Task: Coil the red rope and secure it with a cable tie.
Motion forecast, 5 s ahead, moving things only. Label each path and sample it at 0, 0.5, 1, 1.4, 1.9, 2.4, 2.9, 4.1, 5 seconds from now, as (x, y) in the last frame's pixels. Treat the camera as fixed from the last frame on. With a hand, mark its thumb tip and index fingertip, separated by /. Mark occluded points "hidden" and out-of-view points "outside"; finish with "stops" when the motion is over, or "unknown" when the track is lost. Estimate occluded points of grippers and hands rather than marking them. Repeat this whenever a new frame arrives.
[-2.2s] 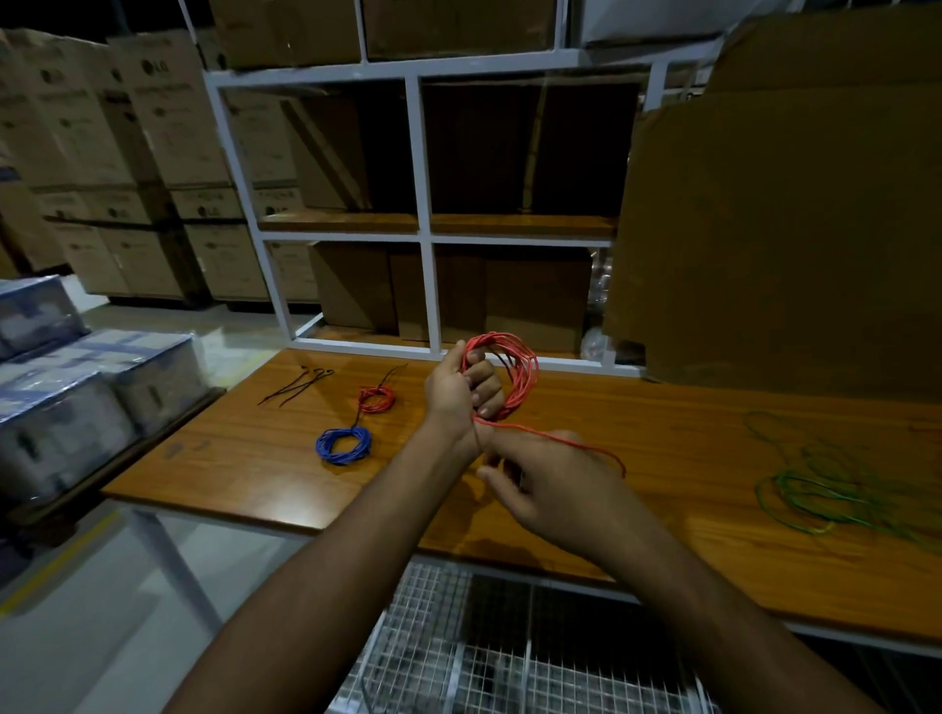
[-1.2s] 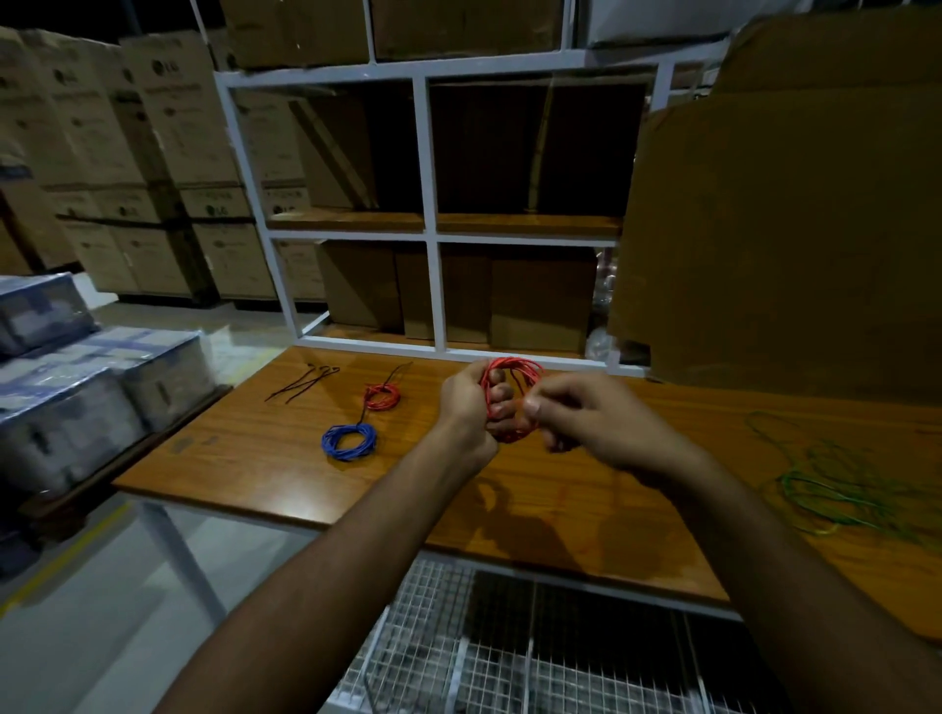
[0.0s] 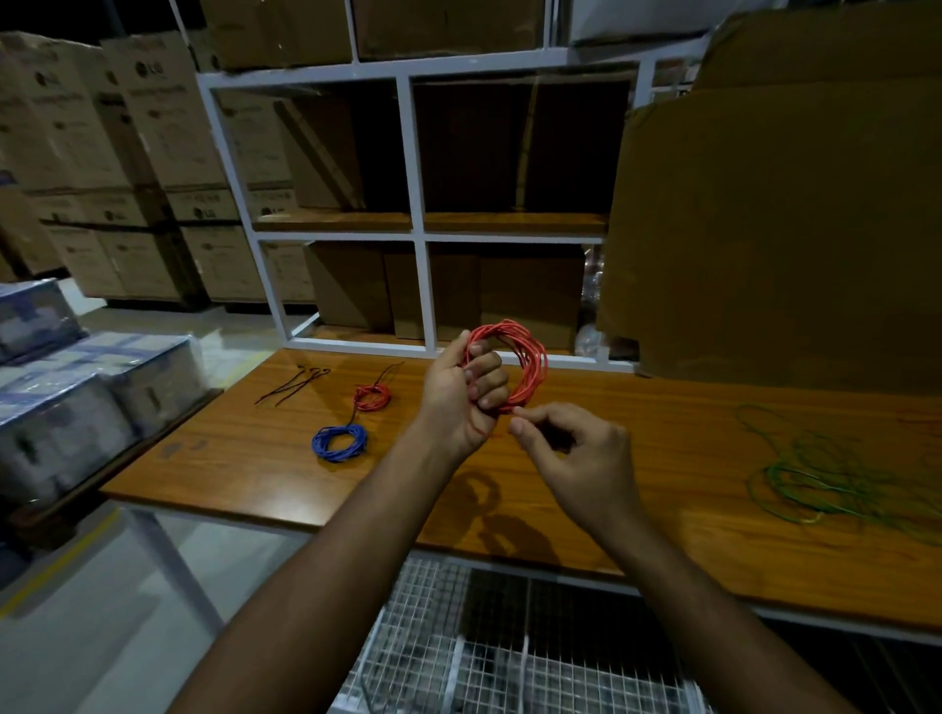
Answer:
red rope: (508, 364) (518, 377) (534, 414) (555, 424) (545, 441) (545, 467) (467, 475) (293, 412) (244, 391)
black cable tie: hidden hidden hidden hidden hidden hidden hidden (268, 352) (314, 376)
left hand: (467, 335)/(480, 354) (479, 355)/(496, 374) (499, 374)/(526, 395) (523, 373)/(538, 401) (526, 394)/(532, 417) (544, 415)/(547, 439) (453, 427)/(457, 456) (275, 382)/(292, 401) (214, 383)/(227, 383)
right hand: (520, 419)/(517, 410) (514, 427)/(527, 428) (530, 389)/(525, 378) (541, 366)/(537, 370) (556, 399)/(540, 392) (553, 432)/(558, 447) (476, 440)/(473, 457) (304, 391)/(301, 399) (332, 371)/(335, 371)

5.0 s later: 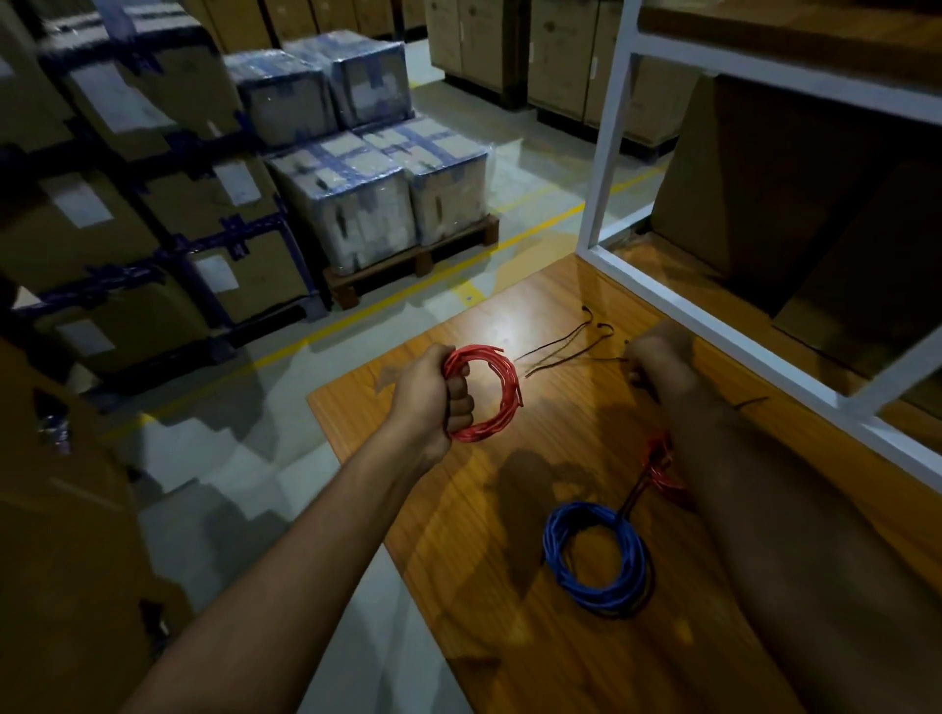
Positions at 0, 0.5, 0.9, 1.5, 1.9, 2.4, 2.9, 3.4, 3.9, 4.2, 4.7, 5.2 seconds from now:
red rope: (483, 393) (452, 450) (367, 528) (329, 591) (331, 606) (302, 661) (279, 687) (266, 670) (259, 664) (258, 665) (258, 667) (264, 671)
black cable tie: (601, 359) (545, 362) (395, 474) (309, 631) (248, 683) (262, 708) (229, 629) (216, 612) (202, 605) (206, 602) (205, 605) (210, 616)
left hand: (449, 352)/(463, 374) (415, 387)/(421, 428) (336, 456)/(302, 497) (311, 520)/(294, 545) (317, 537)/(293, 572) (276, 575)/(285, 596) (255, 588)/(250, 627) (245, 575)/(232, 619) (230, 575)/(236, 603) (227, 576)/(240, 602) (227, 580)/(245, 603) (233, 583)/(250, 603)
right hand: (630, 353)/(636, 358) (584, 320)/(588, 319) (402, 391)/(416, 382) (333, 590)/(285, 586) outside outside (264, 605)/(263, 600) (251, 587)/(251, 586) (234, 584)/(236, 585) (240, 580)/(238, 584) (241, 583)/(242, 583) (246, 592)/(248, 592)

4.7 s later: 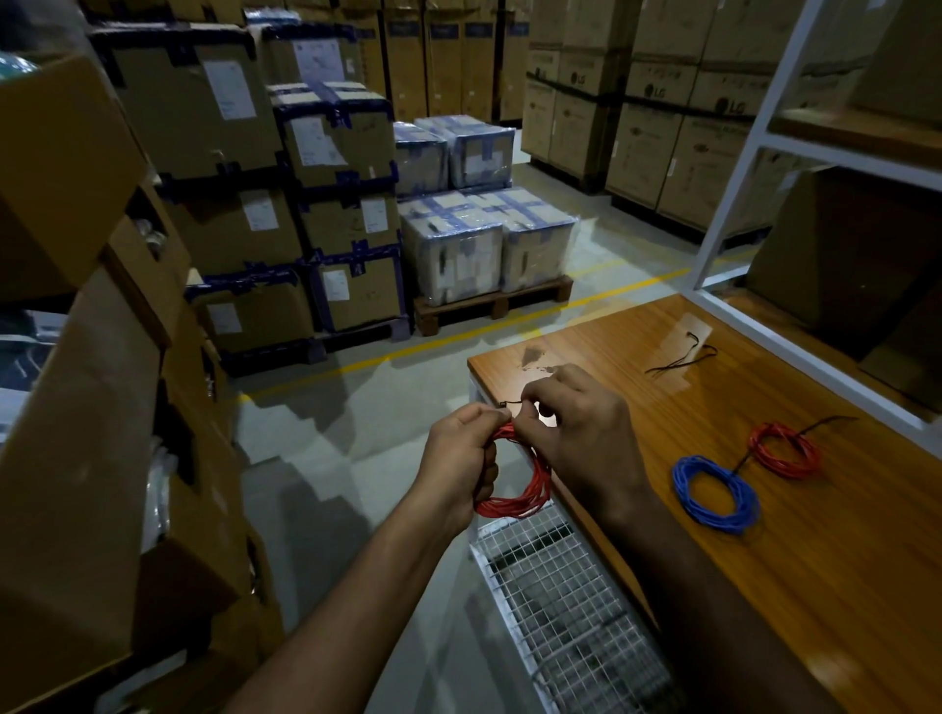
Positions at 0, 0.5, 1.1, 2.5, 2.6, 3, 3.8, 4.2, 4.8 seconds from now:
red rope: (514, 471) (517, 475) (517, 475) (502, 463) (500, 482) (551, 523) (894, 545) (884, 528) (903, 544)
black cable tie: (517, 403) (519, 409) (514, 409) (495, 351) (497, 358) (577, 398) (927, 475) (940, 490) (938, 510)
left hand: (499, 413)/(511, 428) (504, 414)/(513, 430) (513, 410)/(526, 431) (473, 399)/(465, 423) (476, 423)/(471, 443) (537, 462)/(533, 481) (883, 544)/(865, 516) (873, 513)/(854, 502) outside
right hand: (526, 404)/(528, 403) (531, 408)/(533, 407) (522, 401)/(522, 407) (486, 343)/(506, 367) (483, 343)/(501, 369) (561, 392)/(565, 416) (918, 514)/(927, 512) (916, 525)/(906, 509) outside

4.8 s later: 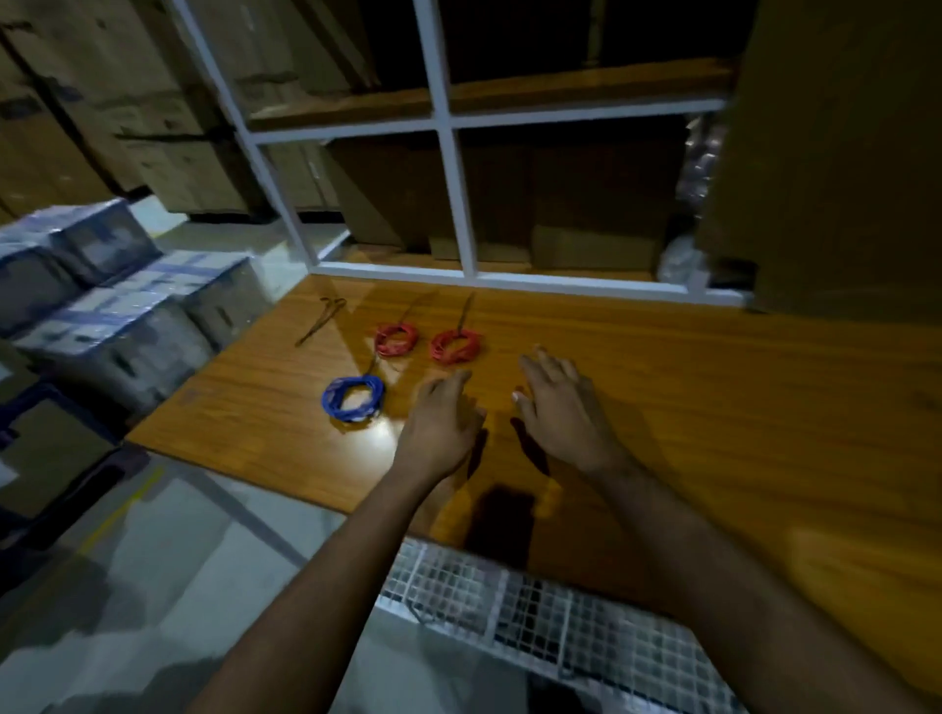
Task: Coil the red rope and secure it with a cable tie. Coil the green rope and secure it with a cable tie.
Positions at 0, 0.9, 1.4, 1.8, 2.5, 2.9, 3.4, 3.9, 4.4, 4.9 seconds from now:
green rope: hidden outside outside outside outside outside outside outside (857, 706) outside
left hand: (483, 406)/(467, 369) (808, 602)/(803, 597) (821, 568)/(859, 595) (715, 532)/(768, 544) (483, 465)/(541, 482) (538, 444)/(609, 448) (528, 375)/(638, 397) (586, 458)/(648, 495) (722, 552)/(766, 653) (708, 555)/(822, 696)
right hand: (515, 392)/(522, 354) (927, 635)/(913, 615) (916, 604)/(901, 572) (812, 577)/(792, 562) (743, 579)/(733, 586) (871, 548)/(856, 544) (874, 645)/(837, 627) outside outside outside

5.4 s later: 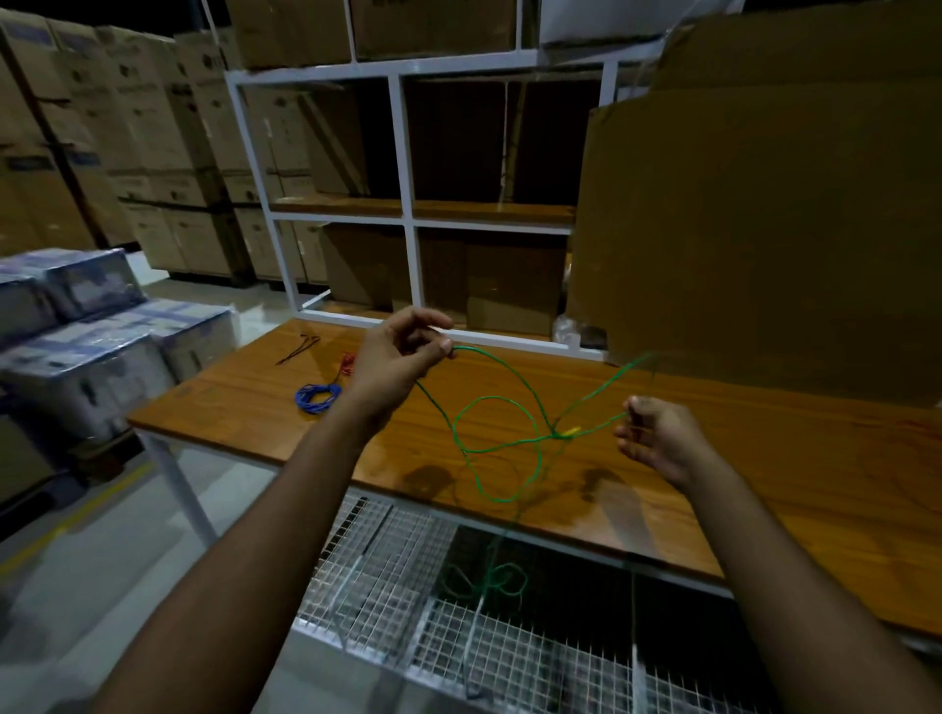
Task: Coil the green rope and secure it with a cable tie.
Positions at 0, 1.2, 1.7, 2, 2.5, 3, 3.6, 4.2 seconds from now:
green rope: (523, 437) (530, 457) (523, 439) (513, 468) (502, 453) (494, 430) (503, 395) (470, 348)
left hand: (445, 347)/(448, 326) (450, 373)/(450, 363) (410, 357)/(409, 345) (416, 325)/(412, 318) (453, 316)/(449, 307) (510, 446)/(525, 417) (495, 366)/(494, 322) (499, 427)/(527, 417)
right hand: (626, 403)/(620, 410) (590, 396)/(592, 394) (609, 389)/(612, 390) (573, 437)/(578, 448) (505, 410)/(498, 415) (541, 315)/(524, 333) (580, 366)/(584, 372) (490, 380)/(489, 356)

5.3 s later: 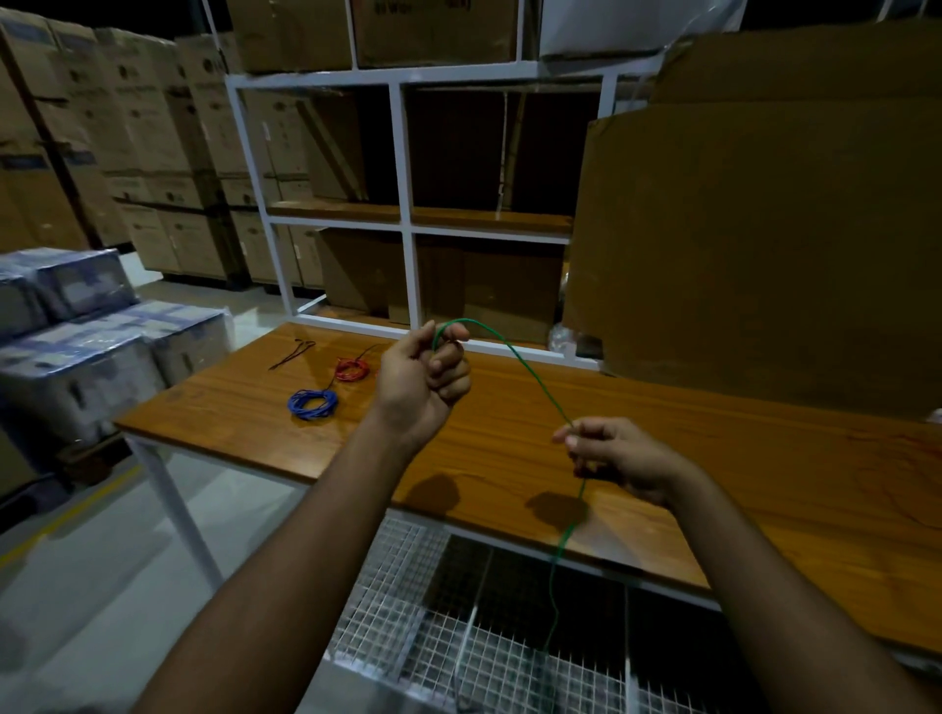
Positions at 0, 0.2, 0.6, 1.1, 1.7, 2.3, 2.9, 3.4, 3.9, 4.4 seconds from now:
green rope: (562, 415) (551, 436) (496, 433) (527, 399) (537, 415) (521, 392) (530, 396) (511, 371) (545, 344) (501, 371)
left hand: (434, 326)/(463, 338) (447, 318)/(478, 321) (471, 338)/(500, 347) (484, 333)/(516, 356) (495, 351)/(510, 373) (457, 302)/(462, 321) (448, 295)/(458, 315) (456, 313)/(472, 332) (424, 292)/(443, 307) (456, 314)/(473, 337)
right hand: (567, 445)/(556, 445) (554, 459)/(551, 461) (518, 442)/(493, 439) (539, 332)/(546, 360) (549, 333)/(539, 360) (503, 467)/(497, 439) (501, 465)/(507, 457) (488, 453)/(471, 456) (569, 414)/(562, 417) (503, 391)/(481, 402)

